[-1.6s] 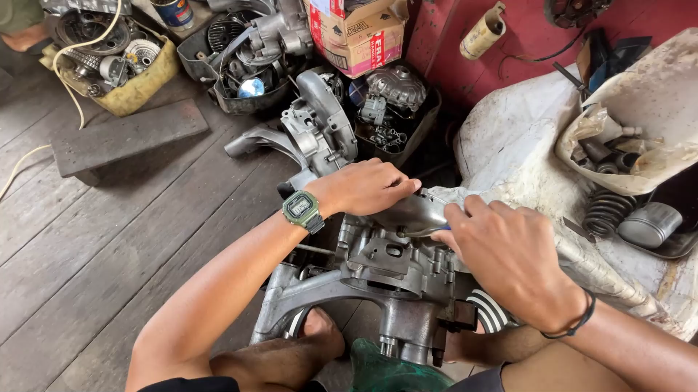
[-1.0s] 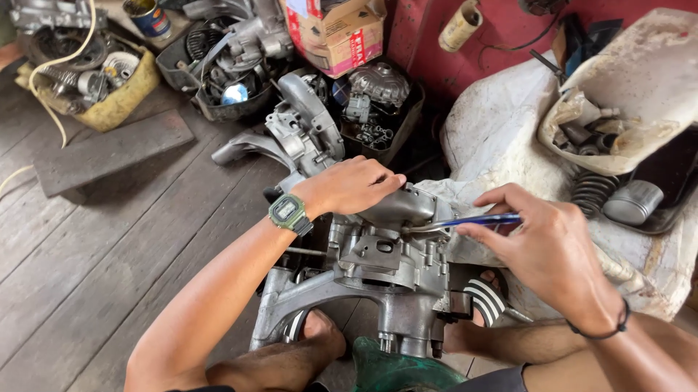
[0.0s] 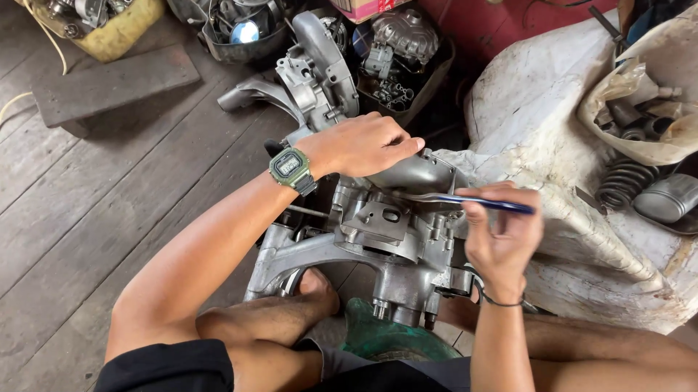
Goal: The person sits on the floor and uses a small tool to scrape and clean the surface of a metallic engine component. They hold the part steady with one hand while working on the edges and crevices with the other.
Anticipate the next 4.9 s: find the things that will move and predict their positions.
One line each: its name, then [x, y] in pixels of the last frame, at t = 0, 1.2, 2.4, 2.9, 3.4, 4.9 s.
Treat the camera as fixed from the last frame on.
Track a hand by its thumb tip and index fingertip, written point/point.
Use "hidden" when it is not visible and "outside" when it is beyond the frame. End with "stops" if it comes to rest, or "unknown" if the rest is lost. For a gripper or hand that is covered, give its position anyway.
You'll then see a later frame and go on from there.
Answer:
blue-handled cleaning brush: [469, 200] [458, 196] [459, 203] [483, 211] [468, 210] [455, 187]
left hand: [424, 143]/[377, 158] [423, 143]/[377, 152] [424, 143]/[376, 161] [424, 141]/[405, 167] [422, 141]/[411, 161] [423, 143]/[404, 166]
right hand: [468, 202]/[489, 191] [456, 198]/[478, 184] [458, 198]/[481, 192] [487, 210]/[511, 209] [465, 210]/[490, 200] [457, 181]/[475, 177]

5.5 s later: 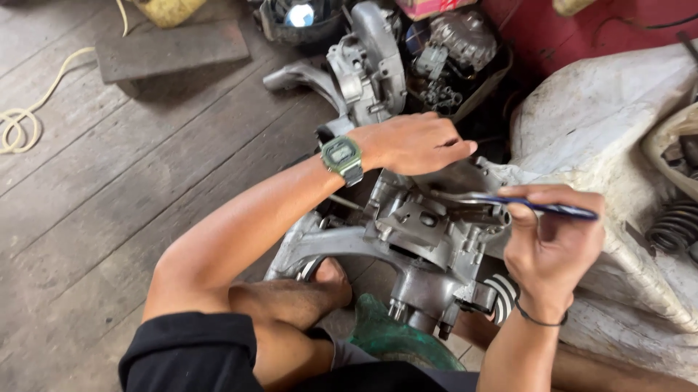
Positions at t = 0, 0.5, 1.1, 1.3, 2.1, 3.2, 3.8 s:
blue-handled cleaning brush: [510, 201] [450, 199] [462, 205] [465, 213] [435, 203] [436, 197] [430, 208]
right hand: [513, 203]/[539, 196] [440, 196]/[455, 200] [457, 198]/[480, 203] [460, 217]/[483, 221] [478, 222]/[470, 223] [446, 201]/[461, 209] [444, 223]/[445, 208]

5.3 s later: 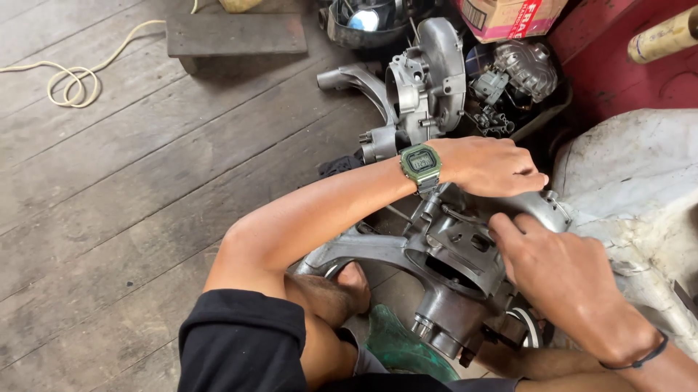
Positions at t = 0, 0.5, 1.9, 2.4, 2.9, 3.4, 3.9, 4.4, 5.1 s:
blue-handled cleaning brush: [483, 225] [493, 232] [503, 240] [491, 236] [503, 235] [503, 240] [514, 245] [498, 236] [501, 238]
left hand: [545, 182]/[503, 181] [548, 182]/[504, 179] [548, 180]/[507, 176] [551, 181]/[503, 180] [550, 180]/[502, 180] [552, 180]/[506, 181] [547, 179]/[505, 182] [547, 179]/[535, 194] [549, 179]/[506, 182]
right hand: [501, 242]/[510, 236] [510, 247]/[523, 251] [551, 282]/[521, 240] [519, 272]/[512, 243] [537, 265]/[520, 254] [543, 270]/[528, 269] [526, 268]/[505, 231] [511, 251]/[498, 249] [514, 257]/[508, 245]

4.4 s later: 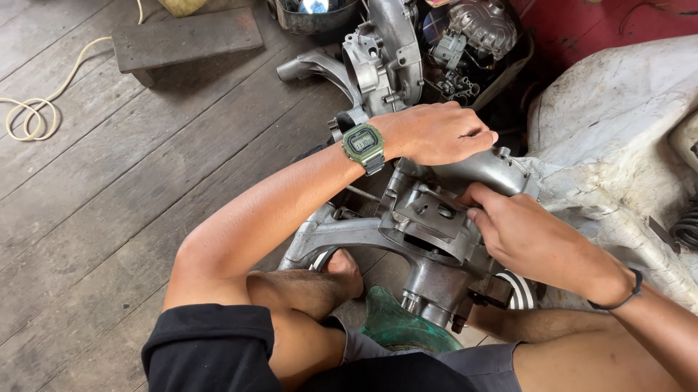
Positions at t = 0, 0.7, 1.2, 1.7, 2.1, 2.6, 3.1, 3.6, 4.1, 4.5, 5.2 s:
blue-handled cleaning brush: [458, 200] [463, 202] [458, 209] [447, 196] [447, 190] [458, 197] [454, 205] [459, 208] [469, 238] [463, 218] [454, 215]
left hand: [493, 136]/[490, 153] [496, 136]/[455, 146] [497, 135]/[456, 146] [495, 135]/[454, 146] [492, 135]/[469, 164] [489, 137]/[454, 145] [494, 136]/[455, 158] [497, 134]/[485, 158] [499, 133]/[492, 150] stops
right hand: [471, 213]/[461, 214] [476, 219]/[471, 208] [500, 246]/[466, 213] [502, 213]/[468, 199] [483, 203]/[474, 210] [483, 210]/[464, 201] [465, 205]/[454, 209] [515, 243]/[472, 210] [481, 262]/[466, 238] [486, 252]/[468, 221] [500, 241]/[457, 212]

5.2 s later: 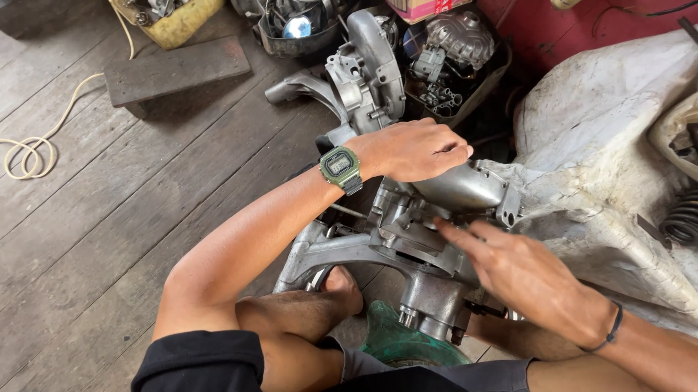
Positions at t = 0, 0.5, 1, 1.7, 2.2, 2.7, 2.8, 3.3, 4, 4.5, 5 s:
blue-handled cleaning brush: [438, 226] [437, 238] [436, 242] [438, 244] [443, 238] [457, 230] [458, 246] [483, 240] [488, 250] [479, 257] [474, 244]
left hand: [470, 148]/[468, 163] [471, 150]/[454, 174] [470, 149]/[467, 162] [471, 149]/[465, 165] [470, 149]/[465, 164] [473, 148]/[446, 176] [472, 149]/[450, 174] [472, 147]/[465, 163] [470, 164]/[460, 166] [458, 184]/[449, 153] [460, 186]/[448, 155]
right hand: [485, 250]/[440, 224] [480, 263]/[436, 233] [472, 266]/[432, 236] [475, 269]/[432, 237] [487, 261]/[438, 232] [490, 251]/[442, 224] [475, 263]/[433, 235] [504, 263]/[459, 228] [518, 273]/[473, 241] [504, 279]/[459, 249] [509, 268]/[458, 237]

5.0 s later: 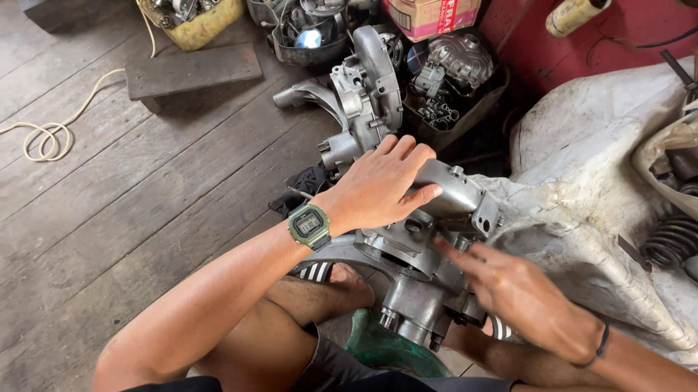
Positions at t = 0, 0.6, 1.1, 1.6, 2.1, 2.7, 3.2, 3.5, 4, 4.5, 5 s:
blue-handled cleaning brush: [454, 249] [452, 265] [456, 266] [454, 266] [453, 261] [456, 265] [455, 266] [453, 262] stops
right hand: [486, 276]/[437, 242] [472, 289]/[435, 253] [468, 292]/[435, 255] [484, 289]/[431, 254] [483, 285]/[434, 248] [471, 288]/[431, 250] [468, 289]/[429, 251] [475, 286]/[431, 250] [485, 279]/[435, 242] [477, 275]/[436, 240] [482, 280]/[431, 244]

